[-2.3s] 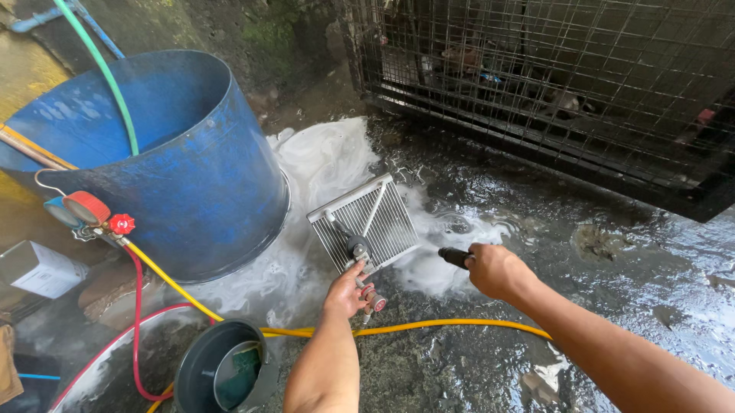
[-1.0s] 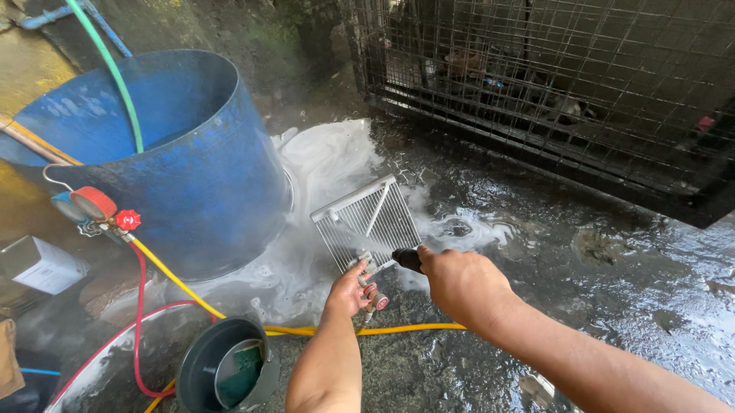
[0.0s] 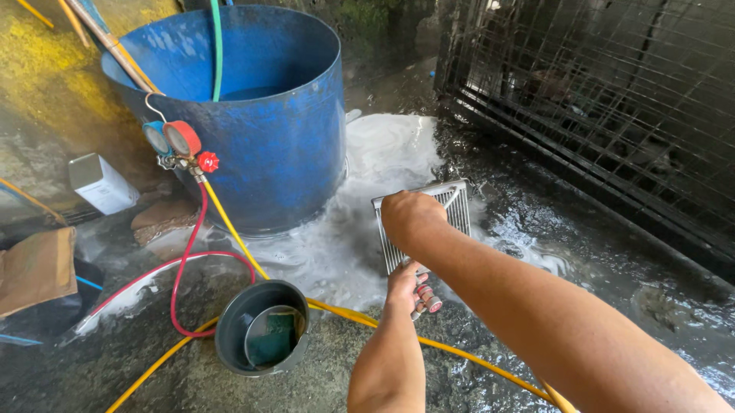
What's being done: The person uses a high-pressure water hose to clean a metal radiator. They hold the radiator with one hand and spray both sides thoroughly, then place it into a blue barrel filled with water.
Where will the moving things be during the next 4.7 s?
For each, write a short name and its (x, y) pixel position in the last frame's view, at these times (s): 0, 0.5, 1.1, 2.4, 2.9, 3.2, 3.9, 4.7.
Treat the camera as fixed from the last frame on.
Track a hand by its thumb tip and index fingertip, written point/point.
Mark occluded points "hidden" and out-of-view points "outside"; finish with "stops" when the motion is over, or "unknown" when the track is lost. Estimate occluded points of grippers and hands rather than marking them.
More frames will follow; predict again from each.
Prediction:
black spray nozzle with yellow hose: (428, 255) (405, 249) hidden (400, 217) (400, 221) (401, 219) (398, 246) (522, 199)
left hand: (419, 258)/(417, 258) (420, 257)/(418, 257) (421, 257)/(419, 257) (422, 260)/(422, 266) (422, 255)/(423, 259) (423, 256)/(424, 259) (426, 251)/(424, 254) (427, 251)/(404, 235)
right hand: (398, 221)/(402, 214) (403, 219)/(407, 220) (409, 232)/(412, 225) (401, 254)/(403, 242) (387, 259)/(391, 249) (388, 256)/(394, 247) (396, 222)/(401, 212) (539, 203)/(533, 198)

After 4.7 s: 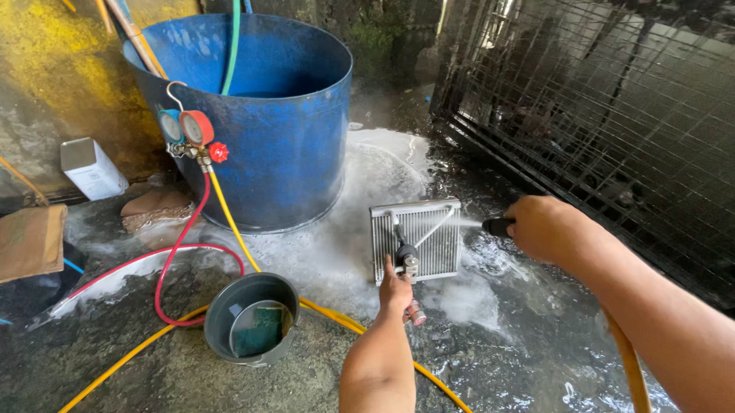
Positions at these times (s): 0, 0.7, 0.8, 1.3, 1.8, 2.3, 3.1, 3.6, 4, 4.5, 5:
silver finned metal radiator: (416, 241) (412, 239) (411, 242) (413, 246) (411, 243) (415, 251) (416, 267) stops
black spray nozzle with yellow hose: (498, 227) (547, 271) (547, 275) (540, 283) (503, 304) (542, 301) (540, 313) (520, 309) (511, 306) (527, 317) (531, 292)
left hand: (408, 277)/(387, 259) (398, 269)/(393, 259) (398, 269)/(394, 259) (397, 268)/(395, 259) (392, 253)/(396, 261) (412, 259)/(413, 261) (392, 228)/(401, 244) (392, 239)/(393, 245) (385, 236)/(386, 246) (403, 235)/(401, 243) (397, 239)/(394, 243)
right hand: (512, 231)/(508, 228) (564, 282)/(560, 268) (560, 281)/(556, 265) (554, 289)/(547, 272) (525, 315)/(510, 296) (556, 312)/(551, 296) (556, 323)/(546, 310) (533, 315)/(522, 303) (532, 319)/(516, 300) (543, 325)/(528, 315) (556, 310)/(542, 291)

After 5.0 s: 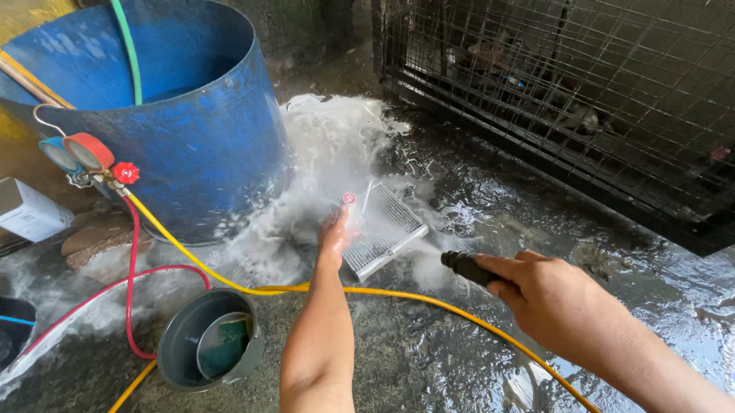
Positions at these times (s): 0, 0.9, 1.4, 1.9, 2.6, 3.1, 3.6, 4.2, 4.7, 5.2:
silver finned metal radiator: (374, 228) (374, 222) (378, 229) (374, 234) (373, 233) (379, 232) (377, 237) (417, 276) (413, 240) (414, 238)
black spray nozzle with yellow hose: (469, 267) (472, 265) (476, 260) (466, 284) (482, 285) (497, 284) (527, 288) (566, 280) (597, 262) (543, 266)
left hand: (343, 210)/(344, 213) (368, 255)/(349, 257) (370, 253)/(366, 273) (363, 253)/(355, 266) (361, 253)/(355, 268) (376, 239)/(337, 239) (368, 227)/(355, 235) (397, 230)/(385, 245) (412, 208)/(366, 207) (428, 241)/(410, 226)
right hand: (495, 287)/(482, 263) (482, 273)/(473, 256) (495, 277)/(485, 255) (475, 295)/(464, 277) (497, 294)/(486, 283) (517, 295)/(507, 283) (549, 301)/(540, 287) (596, 291)/(580, 282) (624, 282)/(618, 262) (568, 284)/(558, 264)

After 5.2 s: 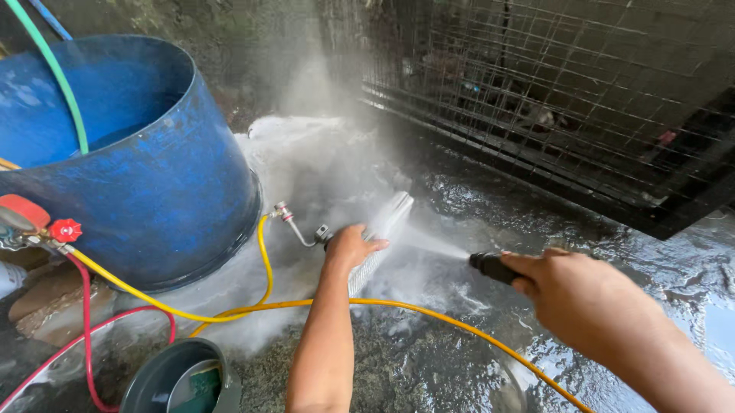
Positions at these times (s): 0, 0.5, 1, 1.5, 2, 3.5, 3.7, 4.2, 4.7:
black spray nozzle with yellow hose: (496, 267) (533, 256) (492, 285) (488, 286) (509, 269) (455, 279) (443, 291) (445, 279) (494, 201)
left hand: (388, 245)/(368, 231) (380, 235)/(365, 219) (365, 229)/(363, 224) (359, 232)/(366, 220) (361, 233)/(367, 221) (370, 258)/(368, 217) (368, 261)/(363, 217) (366, 259)/(359, 216) (367, 254)/(356, 214)
right hand: (521, 285)/(512, 262) (560, 277)/(553, 250) (518, 311)/(501, 276) (514, 308)/(498, 276) (529, 289)/(536, 275) (483, 299)/(485, 287) (465, 307)/(466, 293) (469, 295)/(468, 284) (517, 205)/(517, 201)

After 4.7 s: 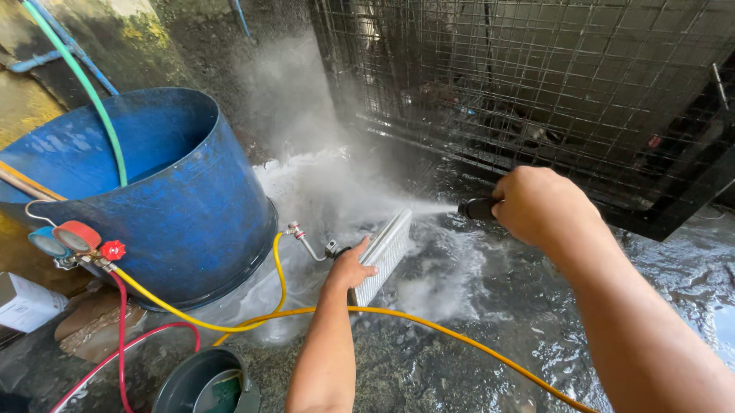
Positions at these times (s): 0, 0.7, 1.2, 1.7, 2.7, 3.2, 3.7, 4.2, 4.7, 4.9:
black spray nozzle with yellow hose: (479, 209) (465, 231) (435, 253) (425, 269) (440, 250) (464, 227) (452, 235) (423, 268) (417, 282) (418, 282)
left hand: (377, 272)/(365, 235) (375, 268)/(362, 235) (363, 266)/(352, 242) (364, 271)/(353, 250) (353, 262)/(354, 250) (353, 263)/(355, 250) (353, 262)/(355, 249) (352, 252)/(352, 251) (351, 262)/(352, 252) (347, 264)/(347, 255)
right hand: (499, 210)/(501, 207) (482, 233)/(490, 234) (455, 257)/(459, 258) (446, 272)/(447, 274) (458, 254)/(461, 255) (480, 229)/(486, 230) (468, 239)/(474, 239) (451, 277)/(448, 275) (447, 290)/(438, 287) (449, 289)/(439, 285)

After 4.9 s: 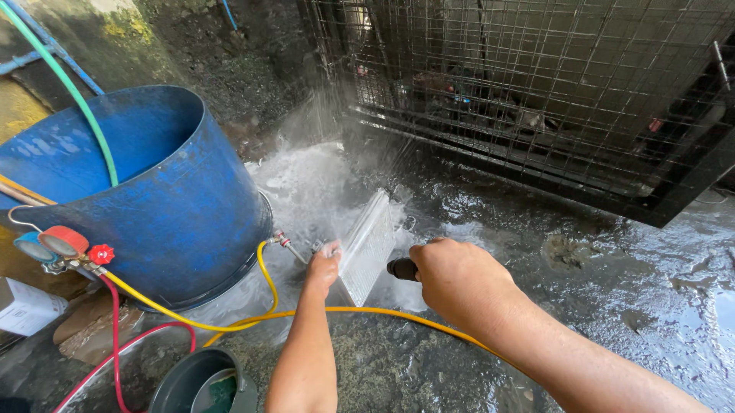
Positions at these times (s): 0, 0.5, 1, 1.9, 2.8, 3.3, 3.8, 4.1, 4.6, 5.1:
black spray nozzle with yellow hose: (404, 270) (387, 287) (380, 300) (432, 277) (455, 244) (464, 239) (467, 254) (468, 258) (454, 279) (439, 298)
left hand: (340, 253)/(339, 244) (329, 245)/(329, 252) (332, 242)/(328, 255) (329, 244)/(328, 252) stops
right hand: (435, 276)/(425, 272) (419, 302)/(407, 288) (409, 319)/(396, 305) (440, 283)/(443, 268) (464, 251)/(470, 241) (472, 247)/(479, 239) (471, 260)/(479, 252) (472, 263)/(480, 256) (458, 285)/(467, 281) (446, 305)/(450, 299)

